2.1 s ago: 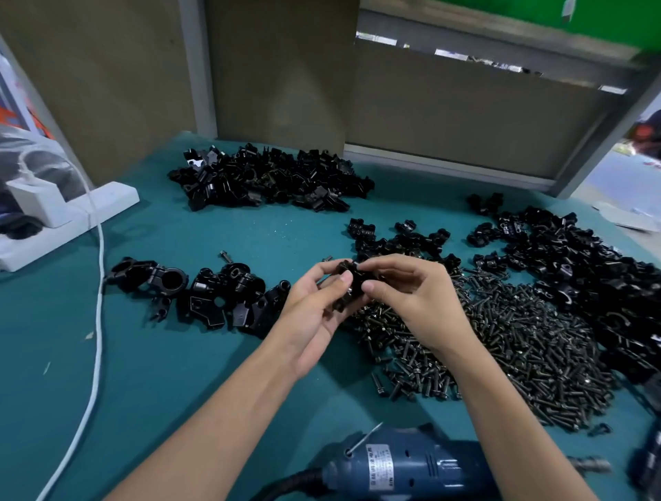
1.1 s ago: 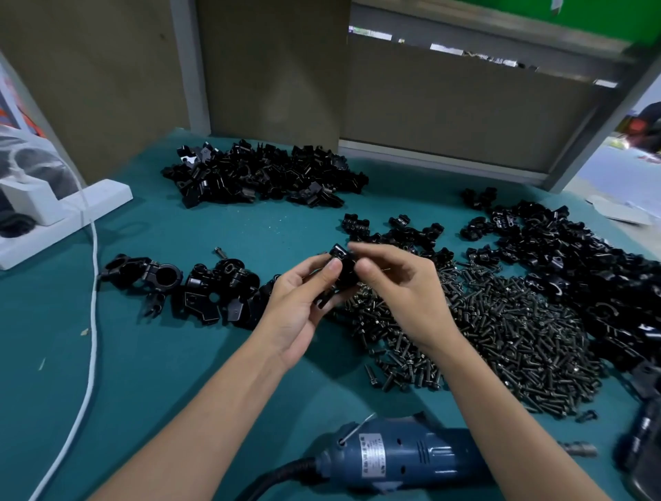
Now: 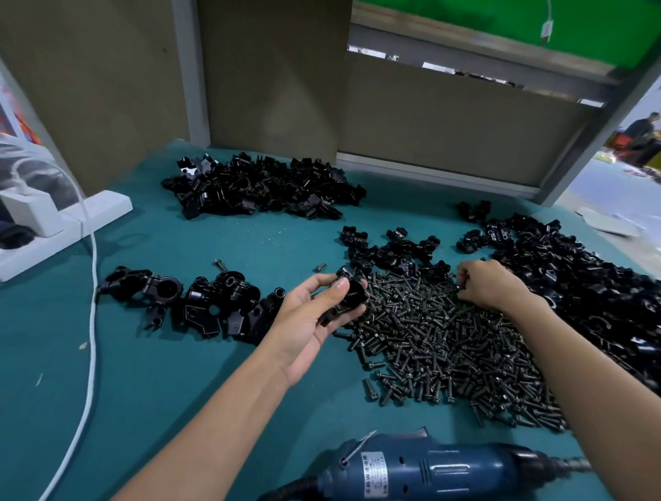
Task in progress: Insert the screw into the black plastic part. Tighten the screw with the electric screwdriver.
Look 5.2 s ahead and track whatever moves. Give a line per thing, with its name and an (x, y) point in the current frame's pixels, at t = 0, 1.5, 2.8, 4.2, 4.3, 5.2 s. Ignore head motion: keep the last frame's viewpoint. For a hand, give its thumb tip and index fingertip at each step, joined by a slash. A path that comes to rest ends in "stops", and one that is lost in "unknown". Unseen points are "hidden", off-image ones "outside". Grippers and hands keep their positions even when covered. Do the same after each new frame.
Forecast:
dark metal screw: hidden hidden hidden (345, 286) (358, 280) hidden
left hand: (347, 284)/(349, 282) (334, 272)/(342, 271) (337, 278)/(342, 279) (352, 293)/(352, 289) (352, 290)/(355, 286) unknown
right hand: (462, 293)/(460, 286) (365, 275)/(369, 269) (477, 300)/(480, 301) (353, 277)/(355, 276) (367, 275)/(362, 258) unknown

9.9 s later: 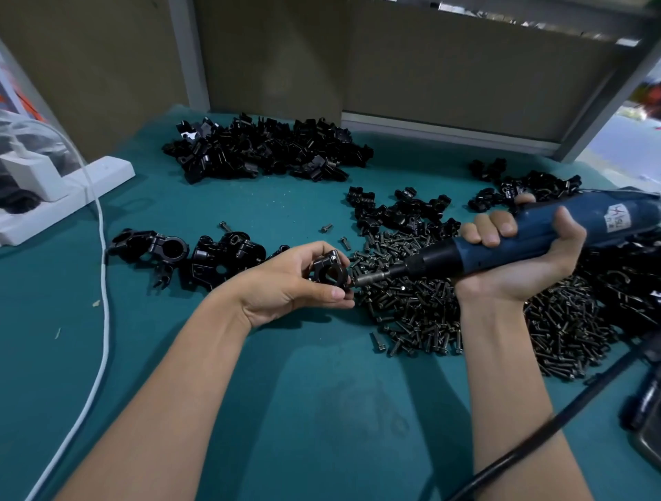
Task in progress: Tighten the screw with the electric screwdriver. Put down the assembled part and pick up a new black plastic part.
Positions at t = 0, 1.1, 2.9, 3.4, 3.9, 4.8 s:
blue electric screwdriver: (527, 234) (516, 243) hidden (507, 246) hidden hidden
black plastic clamp bracket: (327, 272) (328, 274) (339, 289) (322, 258) (309, 262) (285, 268)
left hand: (341, 299)/(350, 267) (344, 303)/(351, 270) (364, 298)/(376, 285) (308, 259)/(325, 258) unknown
right hand: (547, 210)/(516, 202) (535, 221)/(505, 216) unknown

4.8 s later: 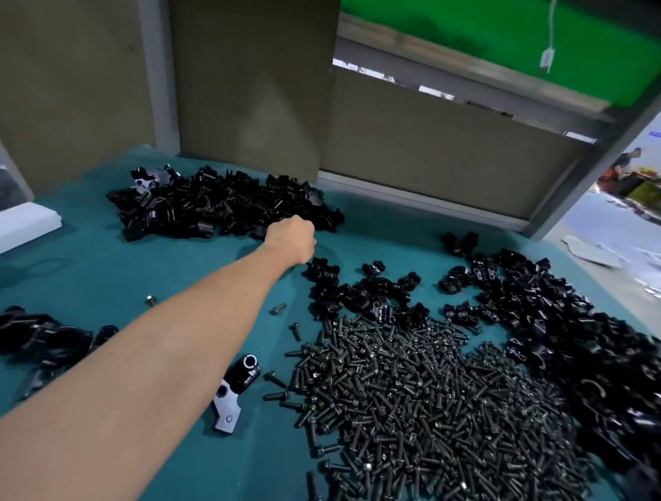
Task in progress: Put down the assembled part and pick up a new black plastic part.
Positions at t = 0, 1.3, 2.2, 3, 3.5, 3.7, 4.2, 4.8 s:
black plastic clamp bracket: hidden (306, 353) (293, 341) (299, 362) (305, 371) (308, 373) (290, 354) (286, 354)
small black clamp cap: hidden hidden (375, 292) (307, 342) (322, 356) (333, 323) (292, 329) (292, 331)

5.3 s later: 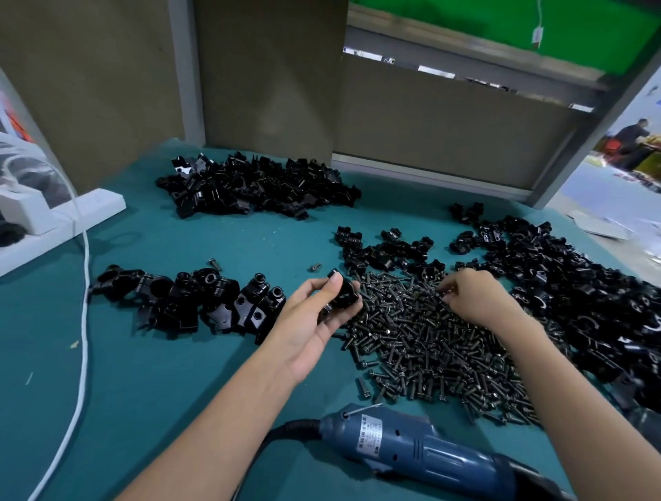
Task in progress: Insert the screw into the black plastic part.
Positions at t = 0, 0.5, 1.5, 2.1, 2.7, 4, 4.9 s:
black plastic clamp bracket: (339, 294) (337, 295) (342, 294) (333, 286) (327, 284) (322, 280) (340, 290)
small black clamp cap: (342, 283) (338, 286) (345, 284) (336, 276) (329, 275) (326, 273) (345, 281)
dark metal screw: hidden (435, 281) (349, 277) (330, 269) (323, 268) (322, 266) (337, 274)
dark metal screw: hidden hidden hidden hidden hidden (393, 281) (367, 285)
left hand: (340, 278)/(341, 284) (358, 306)/(347, 283) (366, 308)/(359, 276) (354, 296)/(350, 268) (346, 293)/(338, 265) (342, 291)/(337, 266) (357, 300)/(354, 273)
right hand: (450, 297)/(438, 289) (441, 284)/(433, 280) (356, 276)/(358, 268) (365, 257)/(353, 245) (368, 317)/(373, 312) (408, 284)/(396, 279) (372, 287)/(376, 286)

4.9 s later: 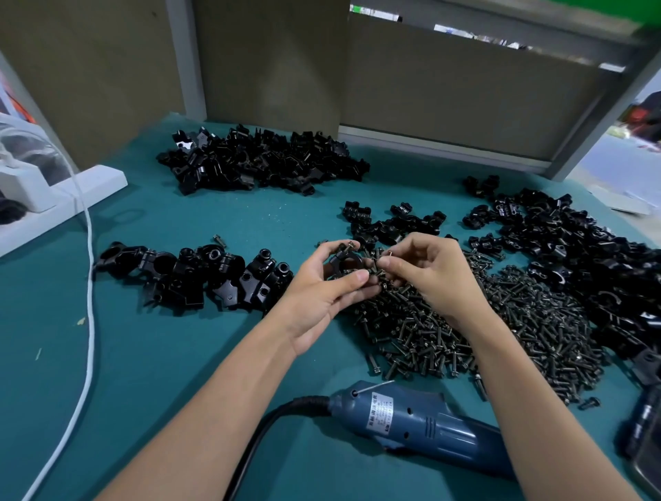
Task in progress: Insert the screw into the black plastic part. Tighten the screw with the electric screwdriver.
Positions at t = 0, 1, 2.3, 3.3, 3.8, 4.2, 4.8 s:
blue electric screwdriver: (442, 431) (442, 431) (532, 252) (511, 252) (511, 255) (511, 255) (504, 261)
black plastic clamp bracket: (349, 265) (336, 261) (324, 265) (330, 270) (333, 278) stops
small black clamp cap: (354, 256) (341, 255) (331, 261) (336, 268) (339, 275) stops
dark metal screw: (345, 249) (329, 240) hidden hidden hidden hidden hidden
dark metal screw: (377, 260) (354, 255) hidden hidden hidden hidden hidden
left hand: (366, 276)/(363, 248) (344, 247)/(347, 244) (344, 279)/(343, 267) (351, 289)/(353, 273) (352, 300)/(357, 282) stops
right hand: (382, 262)/(386, 261) (418, 380)/(397, 332) (538, 232)/(532, 247) (510, 222)/(508, 229) (512, 227)/(509, 234) (514, 230)/(506, 234) (508, 233)/(502, 240)

